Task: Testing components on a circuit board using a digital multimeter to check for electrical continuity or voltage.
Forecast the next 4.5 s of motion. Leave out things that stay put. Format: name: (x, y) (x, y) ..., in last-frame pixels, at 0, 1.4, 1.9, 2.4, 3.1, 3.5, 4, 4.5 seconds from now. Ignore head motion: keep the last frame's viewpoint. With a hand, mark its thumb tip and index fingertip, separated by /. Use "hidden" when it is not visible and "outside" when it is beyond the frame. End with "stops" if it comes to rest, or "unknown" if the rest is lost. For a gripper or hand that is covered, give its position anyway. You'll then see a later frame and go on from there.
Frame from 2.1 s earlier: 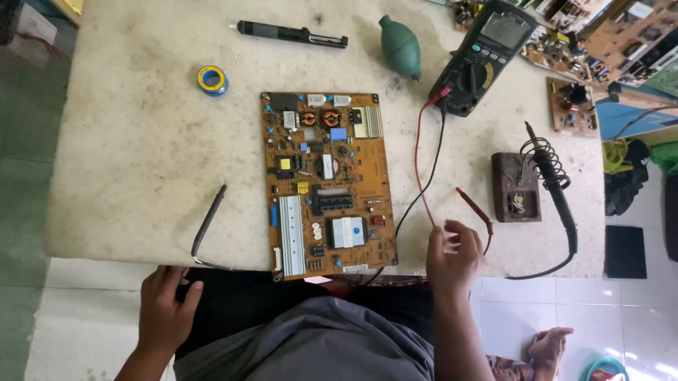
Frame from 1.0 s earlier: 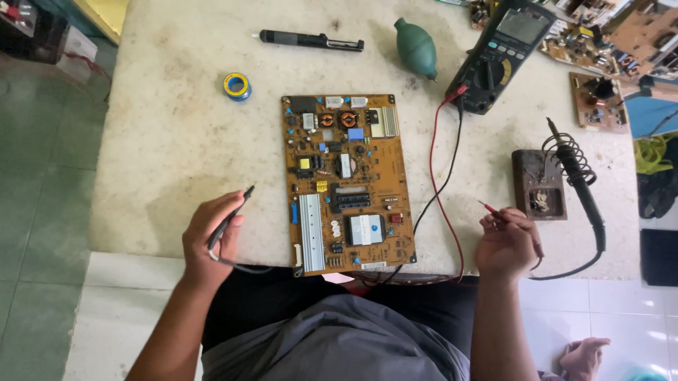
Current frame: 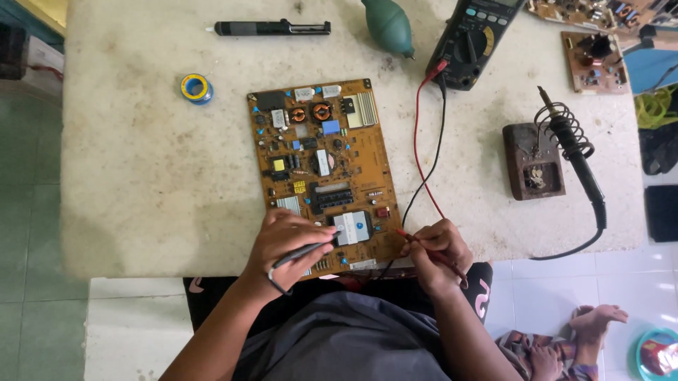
black multimeter probe: (305, 251) (342, 246) stops
left hand: (330, 246)/(332, 240) (367, 231)/(369, 231) stops
right hand: (411, 242)/(423, 250) (402, 242)/(413, 251) (403, 243)/(414, 250) (403, 243)/(413, 250) (403, 243)/(413, 251) (404, 243)/(414, 250) (404, 240)/(412, 247) (402, 240)/(410, 247)

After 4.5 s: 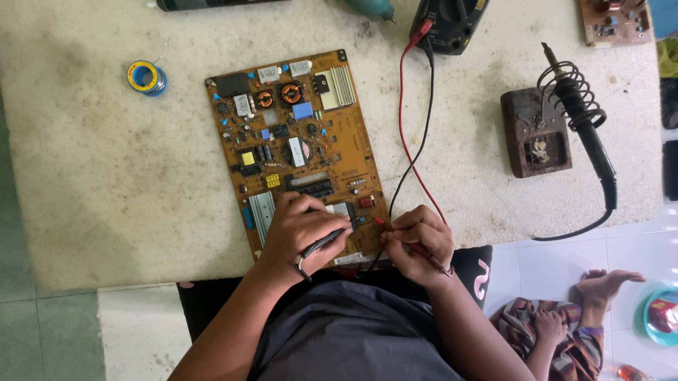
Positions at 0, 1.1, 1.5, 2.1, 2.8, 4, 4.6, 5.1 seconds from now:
black multimeter probe: (324, 240) (325, 240) (324, 240) (325, 240) (314, 244) (255, 298) stops
red multimeter probe: (411, 243) (411, 244) (411, 244) (411, 244) (413, 241) (410, 242) (411, 243) (389, 270)
left hand: (347, 227)/(348, 228) (348, 227)/(347, 228) (347, 227)/(349, 228) (347, 228)/(349, 227) (338, 233)/(338, 233) (281, 274)/(283, 277) stops
right hand: (388, 232)/(396, 240) (388, 231)/(397, 239) (390, 231)/(397, 239) (391, 232)/(398, 239) (390, 230)/(399, 237) (388, 230)/(395, 237) (389, 230)/(397, 238) (364, 261)/(376, 267)

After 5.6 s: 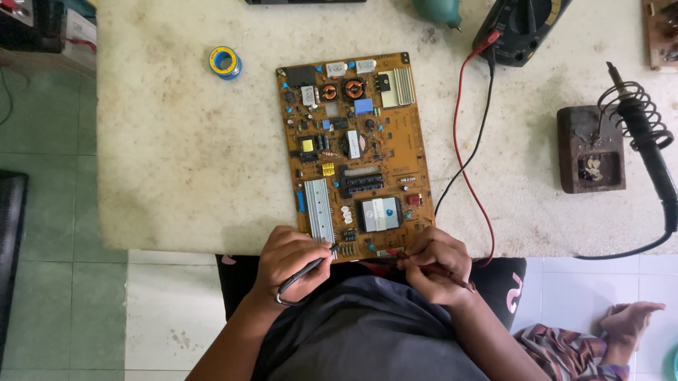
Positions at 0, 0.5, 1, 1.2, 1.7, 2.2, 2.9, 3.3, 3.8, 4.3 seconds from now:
black multimeter probe: (304, 271) (304, 271) (308, 264) (321, 258) (332, 245) stops
red multimeter probe: (430, 268) (430, 268) (430, 268) (429, 268) (430, 267) (431, 267) (428, 273) (429, 272) (439, 267) (399, 229)
left hand: (332, 255)/(331, 255) (332, 255)/(331, 255) (341, 247)/(339, 250) (349, 241)/(347, 245) (346, 231)/(348, 238) (347, 233)/(347, 238) (342, 238)/(346, 246) stops
right hand: (405, 260)/(416, 269) (404, 259)/(416, 268) (404, 260)/(415, 268) (404, 258)/(416, 267) (404, 258)/(416, 267) (407, 257)/(417, 268) (407, 260)/(425, 274) (404, 262)/(427, 274) (413, 256)/(430, 269) (374, 218)/(390, 230)

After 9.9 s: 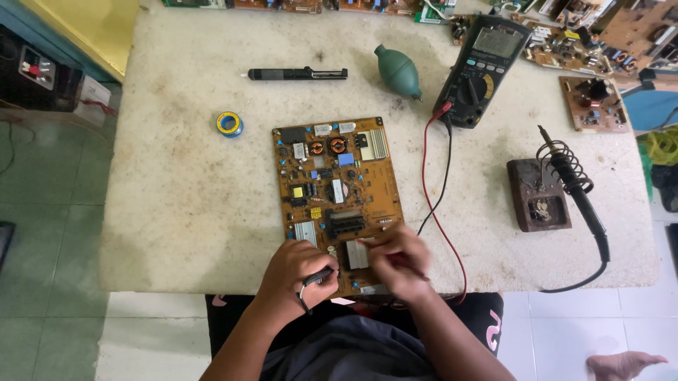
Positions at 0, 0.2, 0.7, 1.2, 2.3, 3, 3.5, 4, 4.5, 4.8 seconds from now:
black multimeter probe: (318, 276) (317, 276) (315, 277) (314, 277) (314, 278) (313, 278) (303, 266) stops
red multimeter probe: (394, 259) (431, 255) (433, 280) (432, 280) (427, 276) stops
left hand: (328, 271)/(332, 274) (327, 269)/(330, 276) (325, 270)/(329, 277) (326, 271)/(330, 275) (327, 271)/(331, 277) (327, 270)/(330, 276) (326, 256)/(325, 259) stops
right hand: (374, 248)/(379, 259) (422, 252)/(426, 257) (420, 271)/(430, 284) (421, 271)/(430, 284) (416, 266)/(425, 279) (415, 267)/(422, 280) (413, 268)/(417, 275) stops

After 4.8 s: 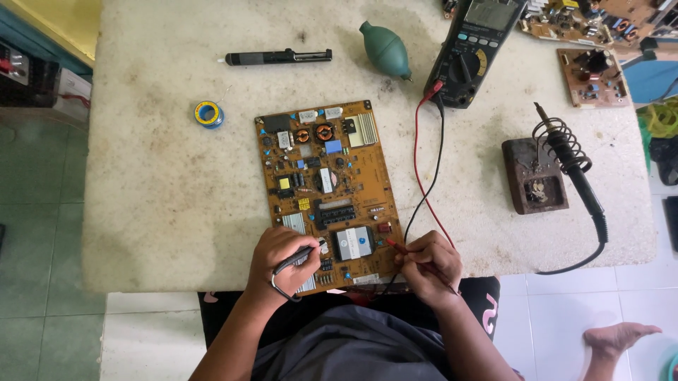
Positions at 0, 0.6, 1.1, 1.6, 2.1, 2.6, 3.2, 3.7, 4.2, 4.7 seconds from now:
black multimeter probe: (296, 258) (296, 258) (296, 258) (297, 275) (305, 275) (310, 267) stops
left hand: (317, 246)/(317, 248) (318, 246)/(316, 248) (317, 246)/(317, 249) (319, 263)/(321, 267) (315, 265)/(320, 272) (319, 261)/(323, 266) (325, 259)/(321, 265) (324, 259)/(322, 265) (324, 259)/(322, 264) (334, 259)/(331, 265)

